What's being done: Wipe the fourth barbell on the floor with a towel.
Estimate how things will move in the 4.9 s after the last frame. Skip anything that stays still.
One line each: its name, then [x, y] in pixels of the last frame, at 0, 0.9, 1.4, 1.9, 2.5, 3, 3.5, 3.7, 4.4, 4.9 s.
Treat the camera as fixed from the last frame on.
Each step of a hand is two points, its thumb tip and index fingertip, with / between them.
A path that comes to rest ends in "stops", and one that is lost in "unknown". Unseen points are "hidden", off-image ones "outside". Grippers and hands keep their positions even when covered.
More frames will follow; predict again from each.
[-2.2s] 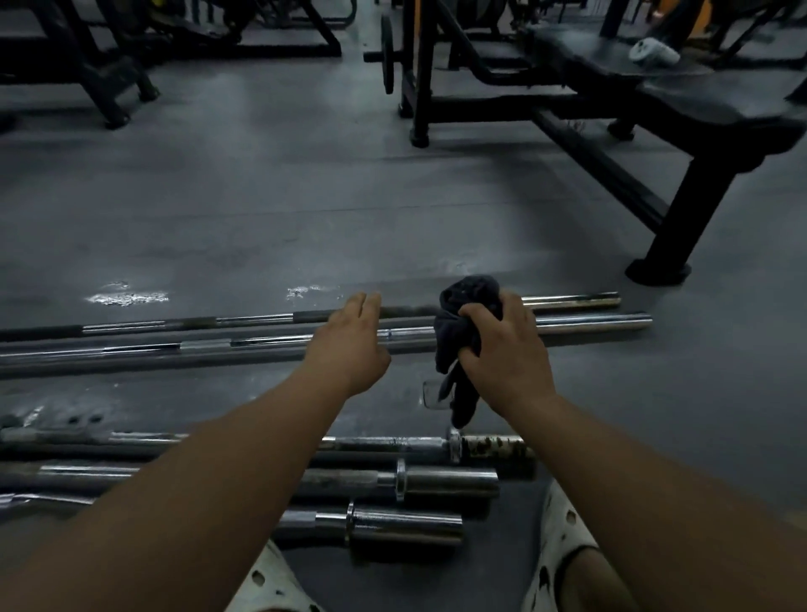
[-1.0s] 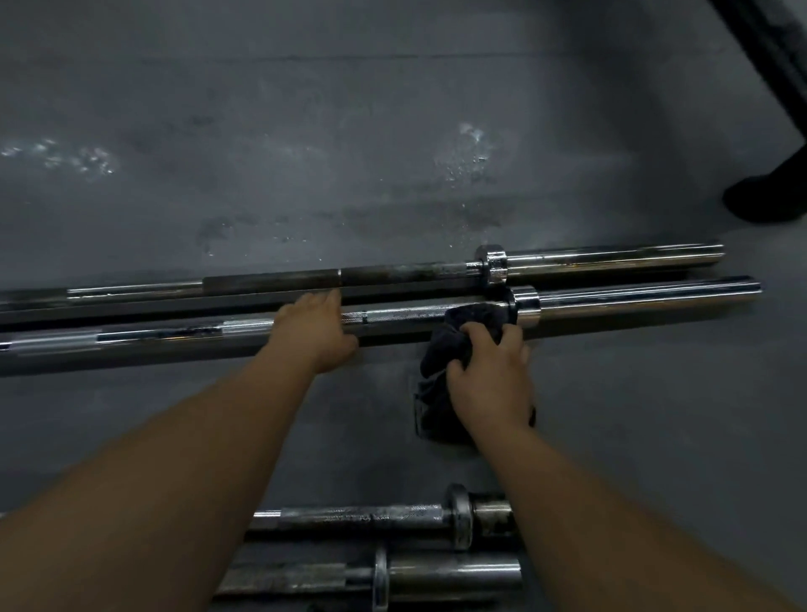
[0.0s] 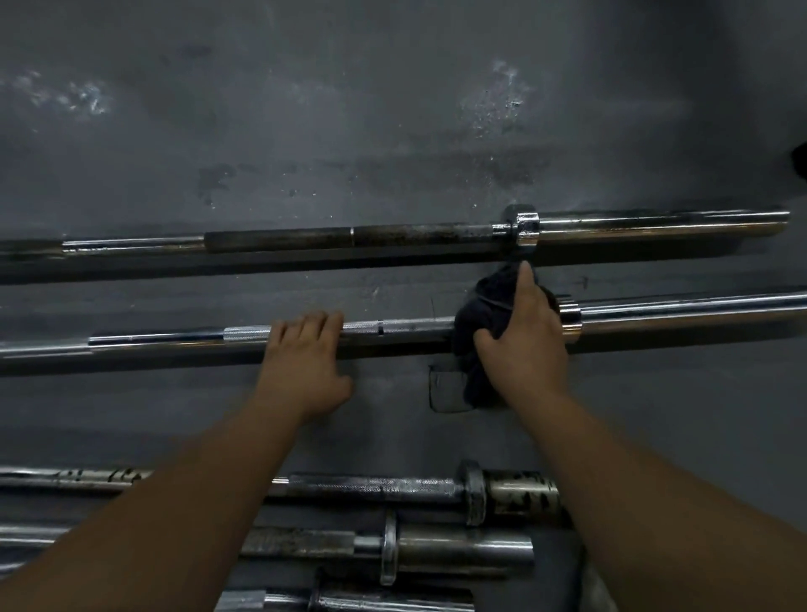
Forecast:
dark blue towel: [485, 322] [461, 353] [422, 332] [414, 380] [418, 339] [419, 324] [417, 336] [448, 352] [405, 318] [363, 340]
long chrome barbell: [378, 329] [380, 339] [360, 315] [359, 373] [356, 360] [369, 314] [369, 351] [378, 352] [358, 312] [392, 322]
left hand: [347, 380]/[337, 313] [351, 389]/[338, 324] [339, 336]/[334, 312] [337, 435]/[330, 370] [338, 393]/[336, 358] [336, 340]/[329, 312] [350, 408]/[329, 348] [332, 386]/[336, 354] [344, 320]/[330, 307] [346, 358]/[329, 319]
right hand: [484, 328]/[530, 263] [477, 358]/[495, 297] [448, 346]/[450, 290] [449, 385]/[441, 342] [396, 393]/[397, 326] [368, 357]/[362, 295] [428, 377]/[428, 320] [488, 366]/[473, 322] [415, 335]/[413, 282] [388, 356]/[368, 314]

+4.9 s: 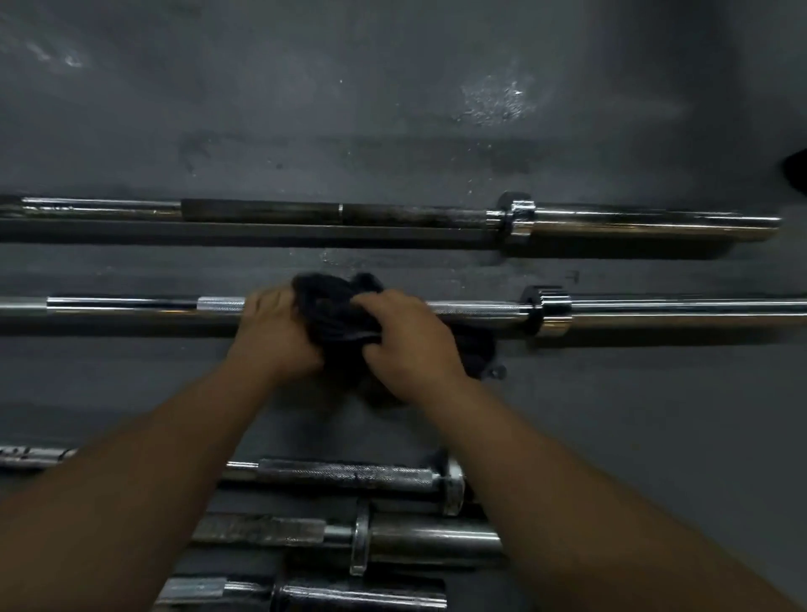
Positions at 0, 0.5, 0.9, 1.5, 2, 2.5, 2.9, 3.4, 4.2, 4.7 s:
dark blue towel: [347, 322] [525, 350] [487, 352] [421, 277] [372, 333] [405, 388] [342, 370] [332, 324] [351, 392] [391, 349]
long chrome barbell: [378, 308] [384, 351] [382, 343] [364, 283] [337, 340] [334, 389] [332, 369] [338, 315] [304, 398] [324, 386]
left hand: [328, 341]/[312, 300] [335, 397]/[317, 320] [339, 388]/[324, 321] [329, 306]/[324, 276] [328, 400]/[318, 318] [315, 441]/[308, 361] [292, 419]/[307, 343] [293, 351]/[300, 292] [302, 465]/[291, 383] [313, 456]/[296, 367]
right hand: [372, 340]/[354, 295] [553, 342]/[574, 306] [513, 344]/[544, 312] [403, 327]/[400, 281] [343, 393]/[353, 347] [431, 380]/[432, 348] [363, 397]/[360, 355] [363, 337]/[349, 287] [363, 419]/[360, 386] [370, 383]/[373, 359]

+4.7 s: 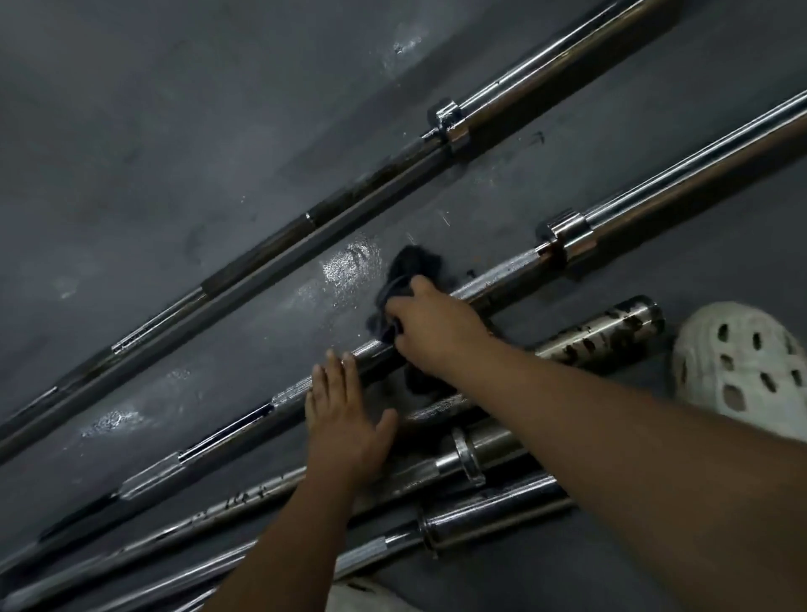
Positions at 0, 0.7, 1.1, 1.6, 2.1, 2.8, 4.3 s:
dark blue towel: [401, 293] [435, 215] [429, 219] [446, 217] [458, 228] [387, 369] [407, 244]
long chrome barbell: [368, 352] [364, 274] [359, 268] [356, 279] [361, 304] [340, 378] [313, 285]
left hand: [391, 409]/[344, 353] [344, 313]/[322, 275] [333, 335]/[319, 277] [326, 344]/[310, 299] [319, 376]/[310, 349] [341, 414]/[318, 382] [289, 339]/[270, 310]
right hand: [400, 329]/[393, 310] [395, 290]/[421, 237] [475, 223]/[451, 191] [453, 213]/[452, 183] [469, 242]/[463, 200] [415, 367]/[403, 352] [421, 228]/[412, 191]

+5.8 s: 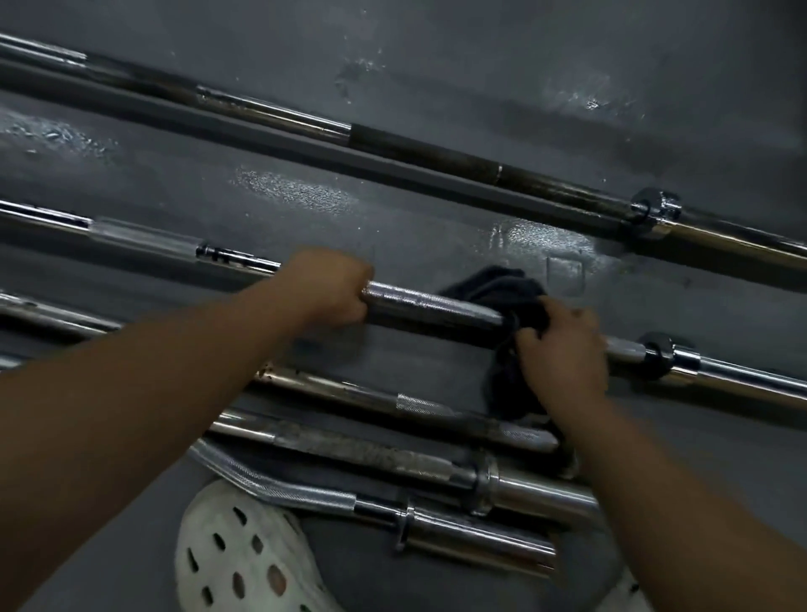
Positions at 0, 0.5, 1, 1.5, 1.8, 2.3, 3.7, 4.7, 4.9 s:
dark blue towel: [507, 334] [444, 304] [462, 304] [403, 288] [399, 293] [462, 338] [506, 319] [539, 373] [572, 362]
long chrome barbell: [416, 302] [383, 292] [395, 275] [367, 280] [353, 311] [385, 306] [430, 285] [467, 341] [471, 343]
left hand: [358, 301]/[355, 284] [344, 309]/[350, 255] [351, 280]/[335, 261] [335, 290]/[331, 268] [341, 333]/[335, 309] [323, 320]/[334, 299] [328, 289]/[332, 257] [428, 346]/[423, 319] [418, 353]/[414, 325]
right hand: [524, 331]/[535, 298] [468, 297]/[496, 258] [474, 325]/[490, 282] [422, 307]/[408, 267] [385, 327]/[388, 280] [457, 334]/[461, 307] [541, 344]/[540, 297] [597, 387]/[590, 359] [577, 382]/[622, 335]

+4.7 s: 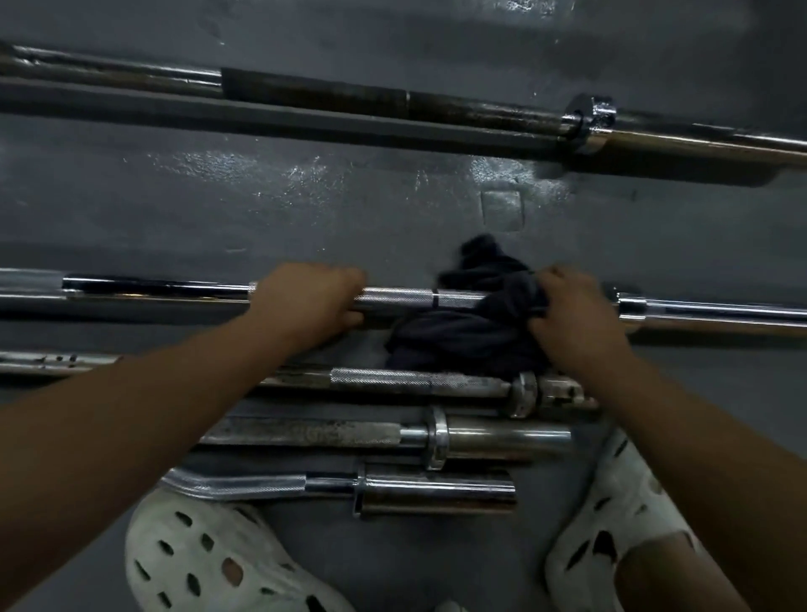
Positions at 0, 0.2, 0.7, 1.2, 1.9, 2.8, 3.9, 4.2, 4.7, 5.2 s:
dark blue towel: [485, 318] [514, 302] [524, 299] [436, 268] [528, 285] [484, 253] [509, 286] [507, 262] [507, 254] [502, 273]
long chrome barbell: [403, 299] [407, 300] [407, 293] [359, 288] [406, 290] [387, 279] [428, 281] [405, 270] [410, 269] [424, 272]
left hand: [363, 311]/[352, 284] [354, 320]/[344, 292] [356, 311]/[347, 286] [354, 314]/[345, 305] [366, 308]/[341, 280] [342, 305]/[332, 280] [366, 296]/[371, 277] [380, 290]/[375, 283] [375, 286]/[374, 268] [377, 291]/[373, 269]
right hand: [543, 322]/[535, 295] [520, 321]/[562, 264] [543, 323]/[552, 272] [404, 325]/[387, 273] [537, 297]/[568, 250] [446, 320]/[439, 262] [517, 312]/[537, 250] [456, 307]/[446, 243] [471, 317]/[450, 262] [511, 312]/[521, 249]

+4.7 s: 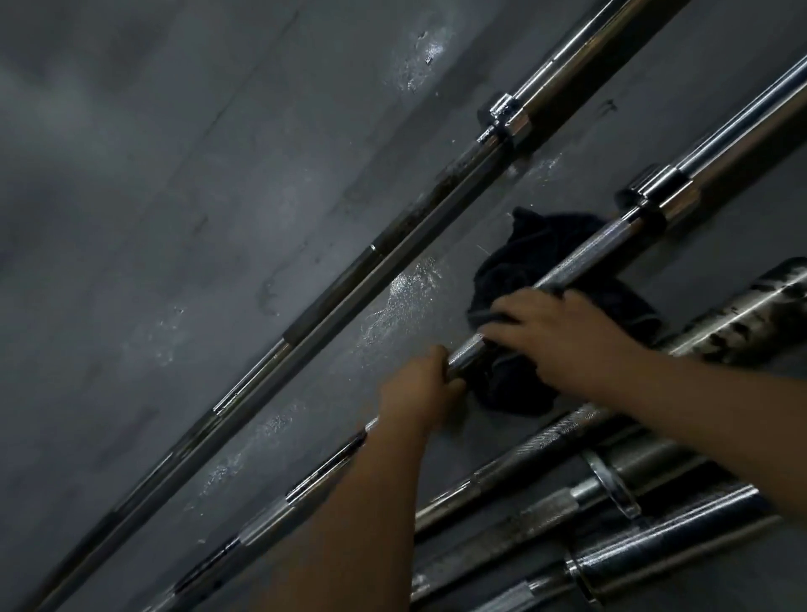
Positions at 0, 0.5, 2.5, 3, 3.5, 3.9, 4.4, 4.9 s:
dark blue towel: [523, 280] [541, 290] [571, 262] [572, 309] [561, 304] [515, 318] [474, 353] [454, 364]
long chrome barbell: [467, 352] [480, 344] [472, 346] [456, 362] [453, 351] [450, 370] [436, 369] [425, 376]
left hand: [457, 382]/[448, 367] [461, 385]/[446, 371] [397, 446]/[406, 384] [398, 433]/[388, 413] [407, 417]/[393, 413] [411, 430]/[385, 421] [405, 421]/[393, 416] [402, 423]/[387, 415]
right hand: [541, 353]/[487, 325] [580, 313]/[537, 260] [548, 237]/[545, 252] [530, 278]/[535, 224] [583, 276]/[557, 250] [527, 262]/[505, 238] [506, 374]/[467, 342] [463, 364]/[433, 353]

